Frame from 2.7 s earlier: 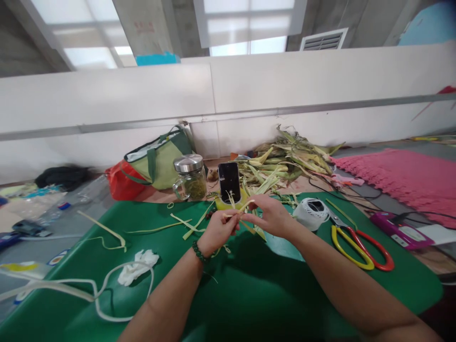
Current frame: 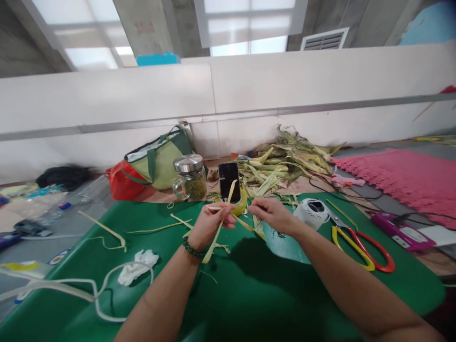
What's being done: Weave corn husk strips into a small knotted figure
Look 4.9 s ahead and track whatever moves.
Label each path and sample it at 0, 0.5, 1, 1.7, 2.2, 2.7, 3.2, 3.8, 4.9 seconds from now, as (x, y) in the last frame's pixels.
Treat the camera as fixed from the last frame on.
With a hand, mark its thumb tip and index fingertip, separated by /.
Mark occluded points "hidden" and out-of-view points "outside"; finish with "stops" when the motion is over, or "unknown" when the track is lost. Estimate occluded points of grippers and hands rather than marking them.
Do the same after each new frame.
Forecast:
knotted corn husk strip figure: (229, 211) (233, 216) (238, 221) (236, 213) (233, 213) (239, 216) (240, 221) (239, 214) (235, 210)
left hand: (237, 207)/(238, 211) (243, 212)/(241, 217) (250, 223)/(243, 230) (244, 217)/(245, 200) (237, 217)/(234, 196) (243, 218)/(246, 216) (243, 220)/(246, 222) (244, 213)/(246, 213) (244, 216)/(245, 203)
right hand: (245, 210)/(252, 221) (247, 220)/(257, 229) (246, 225)/(248, 217) (241, 211)/(247, 215) (244, 215)/(244, 214) (258, 193)/(253, 198) (244, 221)/(243, 219) (240, 210)/(239, 216) (243, 215)/(241, 217)

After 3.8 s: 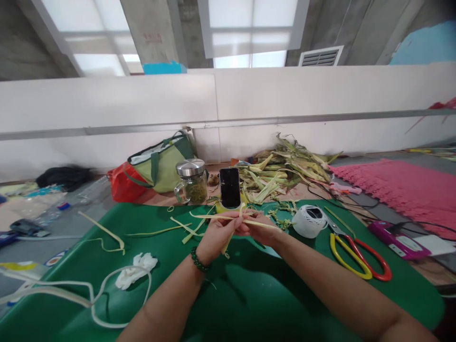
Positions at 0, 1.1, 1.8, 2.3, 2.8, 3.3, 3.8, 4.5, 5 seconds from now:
left hand: (245, 217)/(247, 217) (245, 220)/(246, 207) (245, 215)/(244, 211) (241, 214)/(239, 207) (244, 219)/(248, 214) (248, 220)/(250, 219) (245, 220)/(247, 220) (241, 218)/(240, 218) (237, 215)/(237, 214)
right hand: (241, 214)/(240, 220) (244, 219)/(242, 221) (245, 218)/(240, 220) (236, 231)/(233, 231) (245, 215)/(245, 219) (248, 214)/(248, 217) (251, 215)/(250, 210) (247, 217)/(250, 215) (246, 220)/(248, 224)

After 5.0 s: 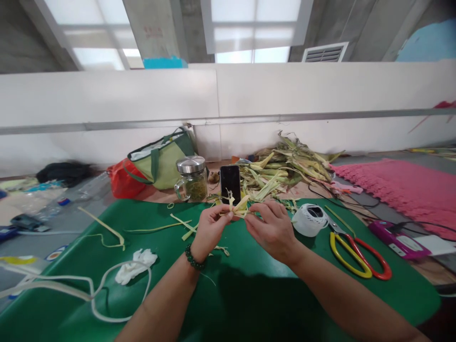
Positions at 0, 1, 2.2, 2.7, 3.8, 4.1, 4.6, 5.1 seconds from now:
knotted corn husk strip figure: (234, 209) (235, 212) (238, 216) (236, 216) (238, 218) (239, 221) (239, 215) (238, 219)
left hand: (237, 212)/(237, 212) (240, 214)/(243, 212) (242, 216)/(245, 214) (241, 216)/(242, 209) (236, 226)/(245, 211) (234, 228)/(239, 193) (238, 219)/(236, 218) (235, 223)/(235, 223)
right hand: (246, 218)/(248, 222) (236, 233)/(229, 229) (243, 229)/(235, 227) (240, 230)/(232, 227) (245, 221)/(239, 221) (241, 226)/(236, 225) (247, 216)/(240, 218) (243, 222)/(238, 223)

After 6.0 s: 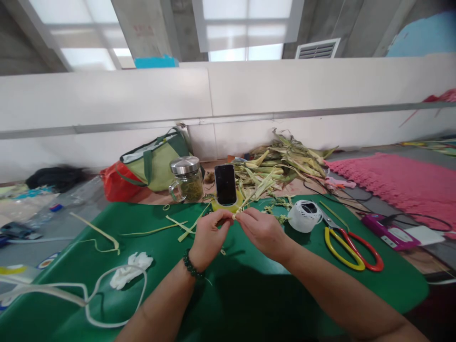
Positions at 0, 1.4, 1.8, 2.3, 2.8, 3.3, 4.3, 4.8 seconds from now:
knotted corn husk strip figure: (234, 216) (239, 225) (242, 230) (241, 226) (244, 234) (241, 227) (250, 230) (245, 225)
left hand: (229, 219)/(235, 221) (246, 227)/(237, 222) (248, 231)/(237, 228) (242, 227)/(239, 228) (246, 235)/(241, 234) (246, 233)/(244, 228) (252, 236)/(251, 242) (249, 234)/(247, 243)
right hand: (240, 220)/(237, 225) (241, 225)/(244, 224) (243, 228)/(246, 226) (243, 224)/(241, 222) (244, 229)/(247, 231) (242, 219)/(244, 224) (246, 219)/(249, 222) (241, 226)/(254, 231)

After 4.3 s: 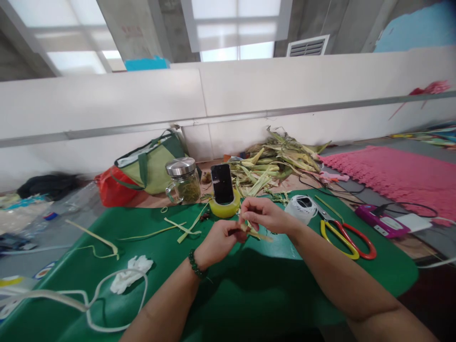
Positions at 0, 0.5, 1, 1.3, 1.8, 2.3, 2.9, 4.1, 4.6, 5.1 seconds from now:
knotted corn husk strip figure: (247, 227) (242, 222) (233, 222) (237, 216) (241, 218) (230, 210) (227, 212) (229, 216) (228, 218) (231, 212)
left hand: (250, 232)/(248, 239) (246, 231)/(245, 240) (244, 223)/(243, 231) (240, 211)/(242, 220) (241, 218)/(244, 224) (235, 210)/(235, 205) (231, 209)/(233, 217) (235, 216)/(240, 215) (237, 222)/(240, 232) (235, 217)/(237, 199)
right hand: (242, 216)/(246, 219) (239, 224)/(251, 228) (235, 222)/(245, 225) (241, 208)/(251, 215) (244, 209)/(249, 215) (234, 217)/(246, 225) (241, 226)/(252, 234) (233, 233)/(233, 238) (231, 225)/(233, 232) (235, 215)/(239, 203)

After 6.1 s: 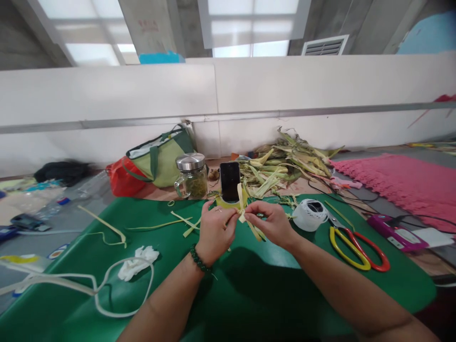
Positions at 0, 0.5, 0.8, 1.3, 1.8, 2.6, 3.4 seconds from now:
knotted corn husk strip figure: (242, 214) (242, 212) (240, 212) (243, 208) (243, 213) (241, 207) (236, 204)
left hand: (236, 214)/(238, 220) (244, 211)/(246, 216) (242, 207)/(243, 213) (243, 211)/(240, 214) (247, 213)/(250, 216) (243, 213)/(244, 195) (233, 202)/(234, 203)
right hand: (244, 213)/(246, 217) (246, 214)/(253, 222) (247, 215)/(253, 224) (249, 211)/(257, 219) (248, 217)/(255, 225) (249, 216)/(249, 218) (251, 213)/(253, 218)

